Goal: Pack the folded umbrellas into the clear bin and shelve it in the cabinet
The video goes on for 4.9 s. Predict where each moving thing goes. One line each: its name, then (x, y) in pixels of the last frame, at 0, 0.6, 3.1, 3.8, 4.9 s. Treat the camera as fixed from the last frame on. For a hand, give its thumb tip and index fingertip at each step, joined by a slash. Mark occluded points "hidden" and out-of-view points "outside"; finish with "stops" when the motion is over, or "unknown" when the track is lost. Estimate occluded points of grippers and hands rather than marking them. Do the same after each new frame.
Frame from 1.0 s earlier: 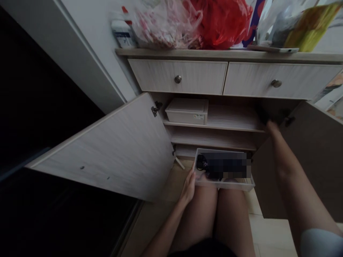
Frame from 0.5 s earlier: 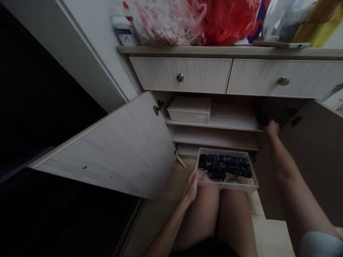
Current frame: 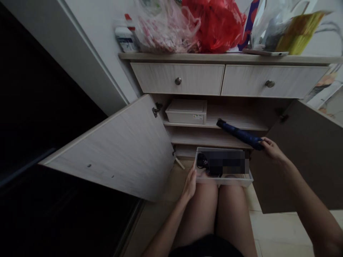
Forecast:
navy blue folded umbrella: (241, 134) (228, 171) (246, 159) stops
clear plastic bin: (223, 168) (223, 168) (225, 167) hidden (240, 149)
white drawer box housing: (186, 112) (186, 112) (190, 117) (185, 140) (201, 145)
left hand: (196, 168)/(197, 161) (196, 168)/(199, 161) (171, 116)/(172, 119) (158, 143)/(161, 141) (173, 148)/(175, 147)
right hand: (257, 141)/(260, 143) (245, 172)/(245, 170) (247, 165)/(243, 166) unknown

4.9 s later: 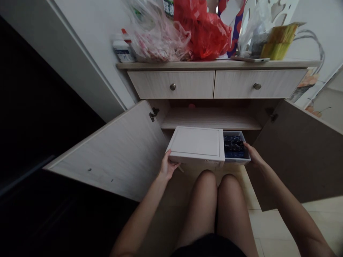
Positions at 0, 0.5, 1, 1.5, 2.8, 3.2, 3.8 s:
white drawer box housing: (197, 146) (209, 144) (214, 125) (213, 120) (213, 113) (212, 112) (211, 110)
left hand: (171, 151)/(172, 149) (184, 150)/(185, 149) (195, 131)/(194, 131) (198, 124)/(197, 126) (197, 121)/(195, 119) unknown
right hand: (242, 143)/(237, 144) (237, 138)/(226, 141) (242, 118)/(228, 122) unknown

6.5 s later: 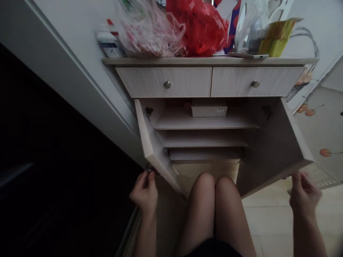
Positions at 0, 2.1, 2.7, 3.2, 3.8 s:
light wood cabinet door: (156, 150) (175, 130) (175, 130) (175, 131) (172, 139)
light wood cabinet door: hidden (239, 129) (240, 128) (241, 129) (248, 135)
left hand: (152, 172)/(148, 170) (203, 120)/(201, 117) (197, 133)/(196, 122) (204, 120)/(202, 117) (188, 149)/(188, 147)

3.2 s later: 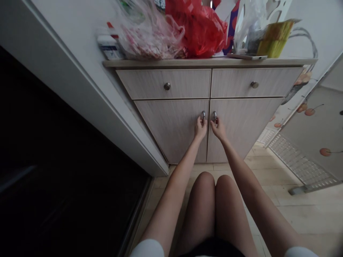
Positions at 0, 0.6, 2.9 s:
light wood cabinet door: (176, 132) (173, 140) (118, 152)
light wood cabinet door: (241, 130) (248, 136) (264, 128)
left hand: (205, 121)/(202, 118) (188, 150)/(188, 148) (196, 114)/(196, 108)
right hand: (211, 121)/(213, 118) (234, 146)/(233, 147) unknown

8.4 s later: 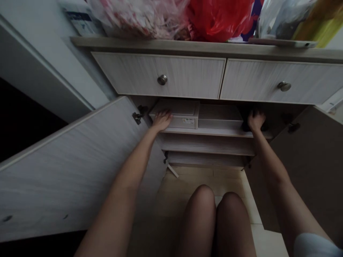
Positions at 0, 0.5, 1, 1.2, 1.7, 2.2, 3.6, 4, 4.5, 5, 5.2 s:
dark plaid folded umbrella: (250, 121) (257, 125) stops
white drawer box housing: (176, 116) (167, 128) stops
light wood cabinet door: (83, 171) (83, 171) (96, 176) (124, 168) (167, 151) (173, 141) stops
light wood cabinet door: (311, 168) (311, 168) (327, 190) (314, 186) (275, 161) (258, 147) (253, 143) (256, 146) stops

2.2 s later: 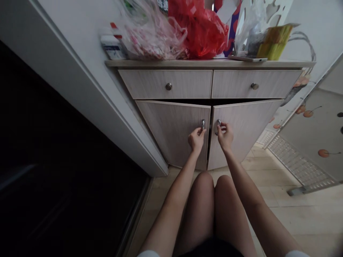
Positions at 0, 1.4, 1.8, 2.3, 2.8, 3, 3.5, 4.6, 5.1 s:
light wood cabinet door: (176, 134) (176, 131) (176, 132) (176, 132) (176, 132) (176, 132) (175, 137) (134, 158) (117, 161)
left hand: (204, 130)/(203, 129) (206, 122)/(205, 121) (202, 121)/(202, 125) (190, 116)/(192, 131) (198, 116)/(199, 128) (207, 116)/(207, 121) (190, 139)/(197, 144) (84, 189)/(112, 167) (58, 187)/(78, 159)
right hand: (219, 125)/(219, 125) (215, 115)/(214, 117) (217, 115)/(218, 119) (230, 116)/(228, 130) (220, 117)/(220, 124) (213, 117)/(212, 120) (232, 136)/(229, 143) unknown

